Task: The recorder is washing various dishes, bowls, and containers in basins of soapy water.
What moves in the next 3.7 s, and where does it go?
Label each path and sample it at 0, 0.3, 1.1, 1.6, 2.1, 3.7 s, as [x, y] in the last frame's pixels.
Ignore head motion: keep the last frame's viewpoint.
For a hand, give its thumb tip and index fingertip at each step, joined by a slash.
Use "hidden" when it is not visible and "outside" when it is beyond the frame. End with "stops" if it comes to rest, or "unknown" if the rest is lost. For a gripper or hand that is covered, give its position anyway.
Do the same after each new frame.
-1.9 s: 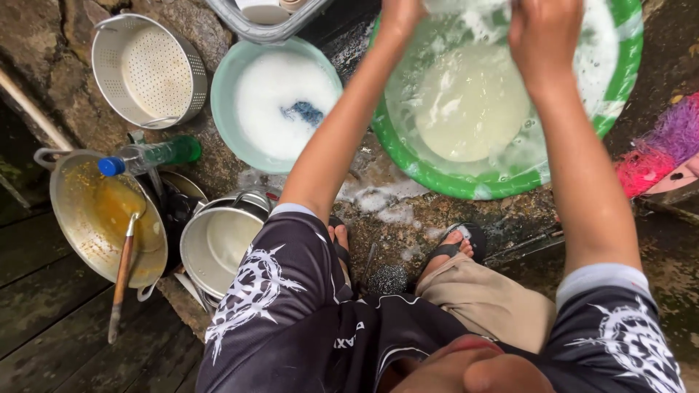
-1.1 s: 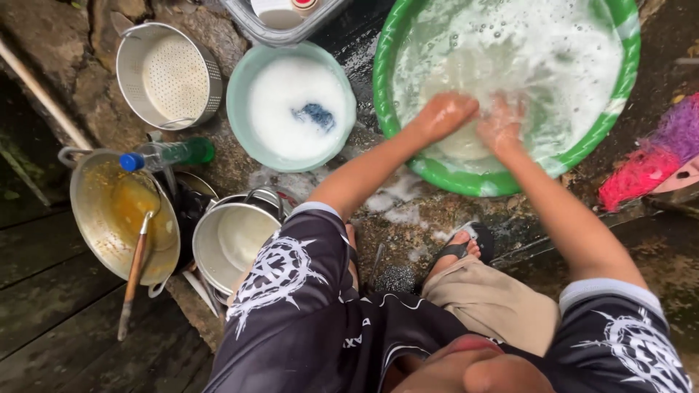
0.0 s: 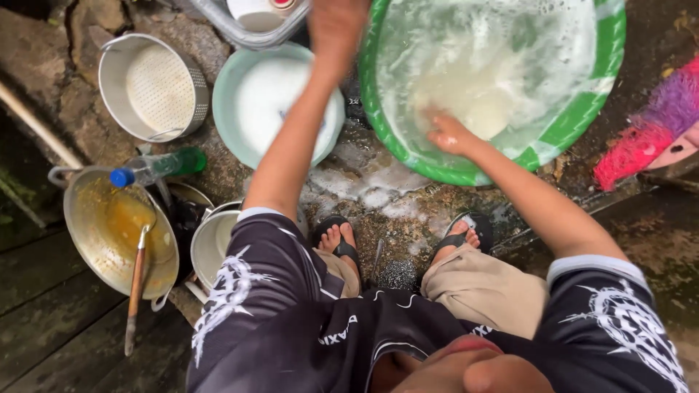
round cream plate: [464, 93] [464, 93] [464, 93] [464, 93] [464, 93] [485, 66]
translucent white plastic container: hidden hidden hidden [456, 56] [469, 62] outside
left hand: [392, 11]/outside [432, 92]/[432, 58] [437, 82]/[441, 80] [432, 76]/[449, 81] [432, 66]/[450, 70] outside
right hand: [429, 130]/[428, 103] [476, 115]/[494, 89] [430, 125]/[444, 86] [447, 103]/[446, 103] [477, 47]/[478, 59] [427, 127]/[429, 133]

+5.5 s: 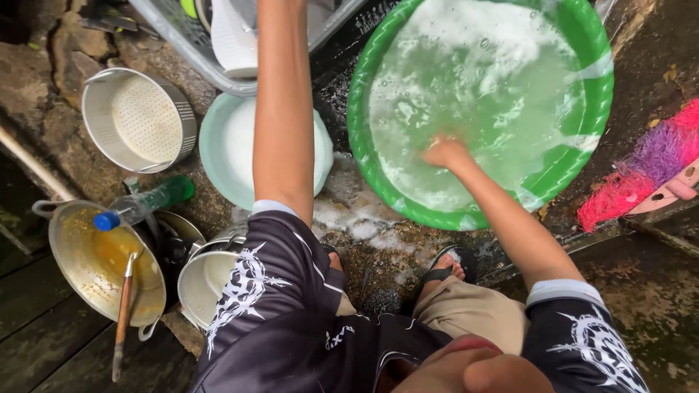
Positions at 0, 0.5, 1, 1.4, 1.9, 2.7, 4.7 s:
small teal basin: [249, 147] [249, 147] [249, 147] [249, 147] [249, 147] [272, 199] [262, 273]
right hand: [416, 149]/[434, 139] [419, 153]/[431, 146] [434, 146]/[442, 143] [395, 139]/[411, 145] [287, 225]/[272, 203] [321, 227]/[314, 224] [336, 238]/[332, 211]

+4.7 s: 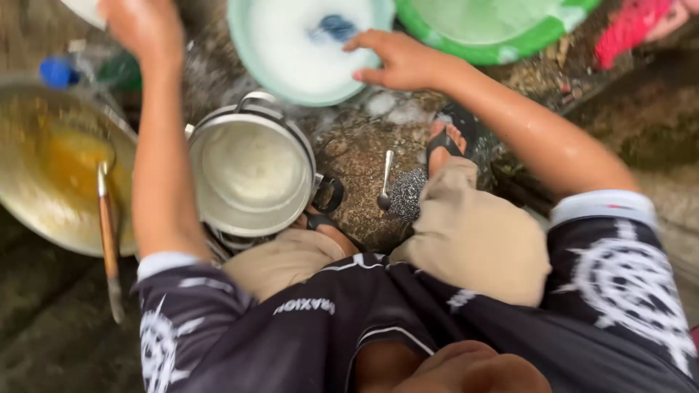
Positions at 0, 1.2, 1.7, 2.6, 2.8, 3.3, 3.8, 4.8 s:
perforated metal steamer basket: hidden outside [233, 4] [220, 17] [220, 12] [245, 29] [255, 23] outside
blue soapy scrubbing sponge: [335, 28] [276, 11] [223, 10] [310, 20] [310, 44] outside outside outside
small teal basin: [310, 38] outside stops
right hand: [356, 76]/[345, 43] [279, 35]/[269, 10] [227, 21]/outside [302, 62]/[295, 39] [307, 53]/[294, 40] outside outside outside

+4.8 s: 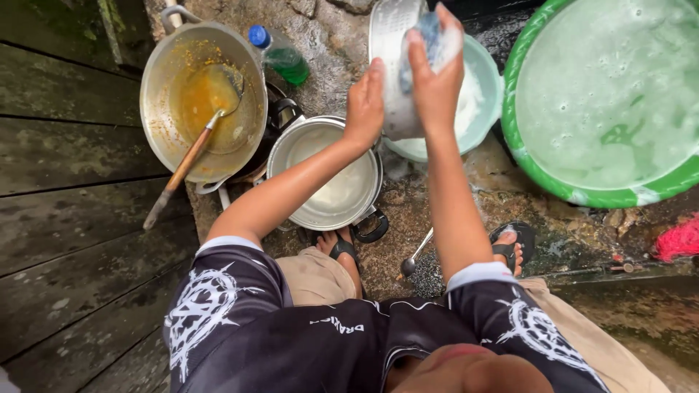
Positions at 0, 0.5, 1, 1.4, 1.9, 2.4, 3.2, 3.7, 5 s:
perforated metal steamer basket: [400, 66] [383, 64] [390, 72] [391, 78] [391, 86] [432, 77] [397, 44] [412, 63] [435, 76]
blue soapy scrubbing sponge: [428, 46] [439, 109] [442, 141] [427, 52] [440, 60] [455, 41] [428, 124] [469, 94] [406, 86]
left hand: [374, 68]/[390, 74] [335, 41]/[359, 53] [331, 40]/[356, 55] [344, 42]/[365, 53] [352, 49]/[372, 57] [411, 90]/[417, 86] [413, 113]/[418, 108] [387, 62]/[365, 18] [405, 67]/[389, 24]
right hand: [407, 46]/[440, 19] [427, 105]/[436, 96] [434, 142]/[424, 127] [408, 65]/[428, 46] [427, 54]/[441, 42] [431, 45]/[447, 38] [460, 89]/[428, 88] [454, 80]/[459, 80] [413, 89]/[410, 57]

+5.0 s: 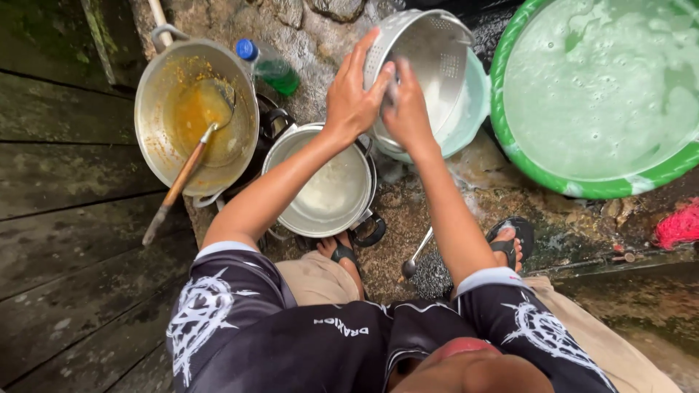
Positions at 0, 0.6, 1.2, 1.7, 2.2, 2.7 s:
perforated metal steamer basket: [421, 76] [429, 83] [426, 70] [436, 52] [419, 59] [429, 69]
blue soapy scrubbing sponge: [393, 87] [425, 51] [433, 72] [422, 92] [425, 105] [428, 116]
left hand: [390, 68]/[372, 26] [399, 74]/[385, 32] [406, 81]/[391, 37] [416, 91]/[407, 46] [418, 94]/[409, 50] [385, 92]/[417, 79]
right hand: [400, 90]/[395, 58] [410, 63]/[413, 40] [425, 76]/[433, 60] [419, 70]/[416, 43] [404, 74]/[406, 55] [464, 63]/[446, 59]

